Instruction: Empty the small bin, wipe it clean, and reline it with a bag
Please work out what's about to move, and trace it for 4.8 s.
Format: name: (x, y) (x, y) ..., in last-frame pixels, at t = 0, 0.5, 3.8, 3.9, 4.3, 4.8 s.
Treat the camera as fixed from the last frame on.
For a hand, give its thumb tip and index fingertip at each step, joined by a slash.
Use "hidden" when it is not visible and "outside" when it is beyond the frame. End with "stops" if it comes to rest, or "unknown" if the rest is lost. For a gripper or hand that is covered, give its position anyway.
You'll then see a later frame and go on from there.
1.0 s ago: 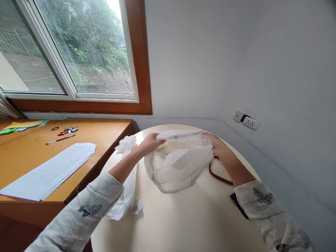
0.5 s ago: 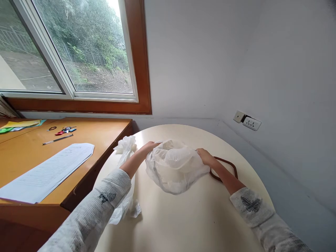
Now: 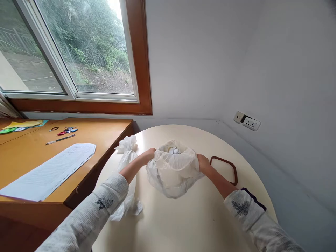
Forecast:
small cream bin: (176, 167) (176, 167) (175, 175) (175, 175) (175, 172) (177, 174)
translucent white liner bag: (174, 169) (175, 172) (176, 181) (176, 181) (179, 182) (182, 186)
right hand: (195, 166)/(193, 161) (194, 147)/(190, 144) (168, 172)/(170, 173) (168, 172)/(170, 173) (186, 141)/(178, 142) (188, 157)/(186, 166)

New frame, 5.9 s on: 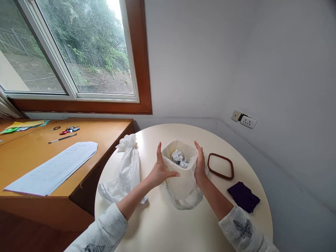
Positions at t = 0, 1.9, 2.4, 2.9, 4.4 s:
brown bin rim: (220, 166) (220, 166) (220, 166) (220, 166) (174, 149)

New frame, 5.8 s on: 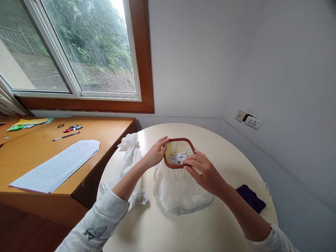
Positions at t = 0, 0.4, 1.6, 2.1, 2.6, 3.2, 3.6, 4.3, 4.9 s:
small cream bin: (180, 166) (180, 166) (180, 166) (181, 166) (181, 167) (181, 167) (180, 167) (181, 169) (189, 174)
translucent white liner bag: (182, 185) (182, 185) (182, 185) (182, 185) (182, 185) (182, 185) (182, 187) (183, 186) (188, 191)
brown bin rim: (180, 153) (181, 153) (181, 153) (182, 154) (181, 155) (182, 155) (181, 156) (181, 158) (190, 163)
left hand: (166, 145)/(171, 139) (166, 146)/(172, 139) (167, 146)/(168, 140) (167, 149)/(170, 139) (167, 150)/(171, 142) (169, 146)/(170, 145) (173, 142)/(175, 144) (169, 145)/(163, 151) (172, 158)/(166, 167)
right hand: (188, 167)/(182, 164) (190, 148)/(188, 137) (194, 148)/(193, 140) (194, 152)/(187, 140) (193, 153)/(187, 141) (193, 152)/(187, 141) (179, 170)/(176, 176) (191, 164)/(183, 155) (179, 150)/(172, 145)

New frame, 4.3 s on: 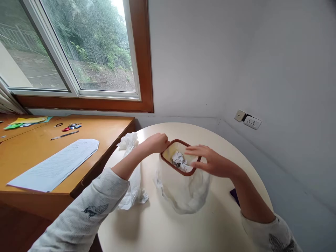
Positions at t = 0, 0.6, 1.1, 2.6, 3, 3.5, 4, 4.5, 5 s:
small cream bin: (181, 168) (189, 173) (190, 173) (193, 175) (193, 175) (193, 175) (193, 175) (191, 175) (178, 166)
translucent white liner bag: (183, 185) (187, 190) (188, 190) (191, 190) (191, 190) (191, 190) (191, 190) (190, 190) (179, 179)
brown bin rim: (181, 157) (190, 162) (192, 161) (193, 161) (194, 162) (195, 162) (194, 164) (192, 163) (180, 155)
left hand: (169, 144)/(163, 150) (171, 157)/(166, 167) (172, 159)/(170, 167) (175, 152)/(173, 142) (176, 154)/(175, 146) (178, 155)/(180, 147) (177, 157)/(180, 148) (178, 161)/(177, 151) (171, 172)/(177, 166)
right hand: (191, 163)/(183, 154) (179, 149)/(172, 144) (179, 143)/(172, 145) (212, 169)/(206, 158) (213, 170)/(207, 158) (214, 166)/(207, 156) (213, 167)/(209, 156) (211, 162)/(205, 152) (196, 153)/(198, 144)

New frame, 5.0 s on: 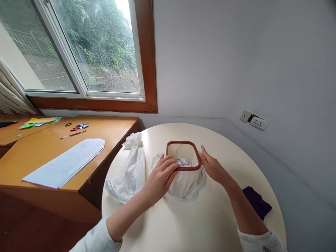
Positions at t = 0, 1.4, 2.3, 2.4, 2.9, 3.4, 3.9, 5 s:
small cream bin: (183, 167) (169, 139) (161, 136) stops
translucent white liner bag: (183, 180) (171, 149) (162, 144) stops
brown bin rim: (184, 155) (168, 130) (160, 126) stops
purple cloth: (257, 202) (252, 199) (193, 185) (180, 181) (157, 168) stops
left hand: (176, 173)/(182, 167) (166, 139)/(168, 139) (154, 140)/(156, 135) (153, 154)/(154, 149) (135, 188)/(144, 183) (157, 192)/(161, 178) (181, 206)/(183, 183) (182, 204)/(183, 183)
right hand: (201, 153)/(203, 145) (245, 201)/(242, 190) (189, 194)/(186, 180) (176, 190)/(174, 176) (149, 174)/(153, 163) (185, 180)/(182, 169) unknown

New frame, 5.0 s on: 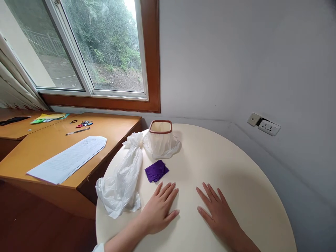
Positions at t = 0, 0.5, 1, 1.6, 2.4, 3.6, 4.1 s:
purple cloth: (156, 172) (156, 172) (156, 172) (156, 172) (156, 172) (148, 170) (149, 171)
left hand: (178, 213)/(181, 189) (177, 212)/(180, 189) (176, 211)/(179, 191) (175, 210)/(177, 193) (170, 199)/(175, 188) (166, 176)/(166, 168) (165, 176)/(165, 167)

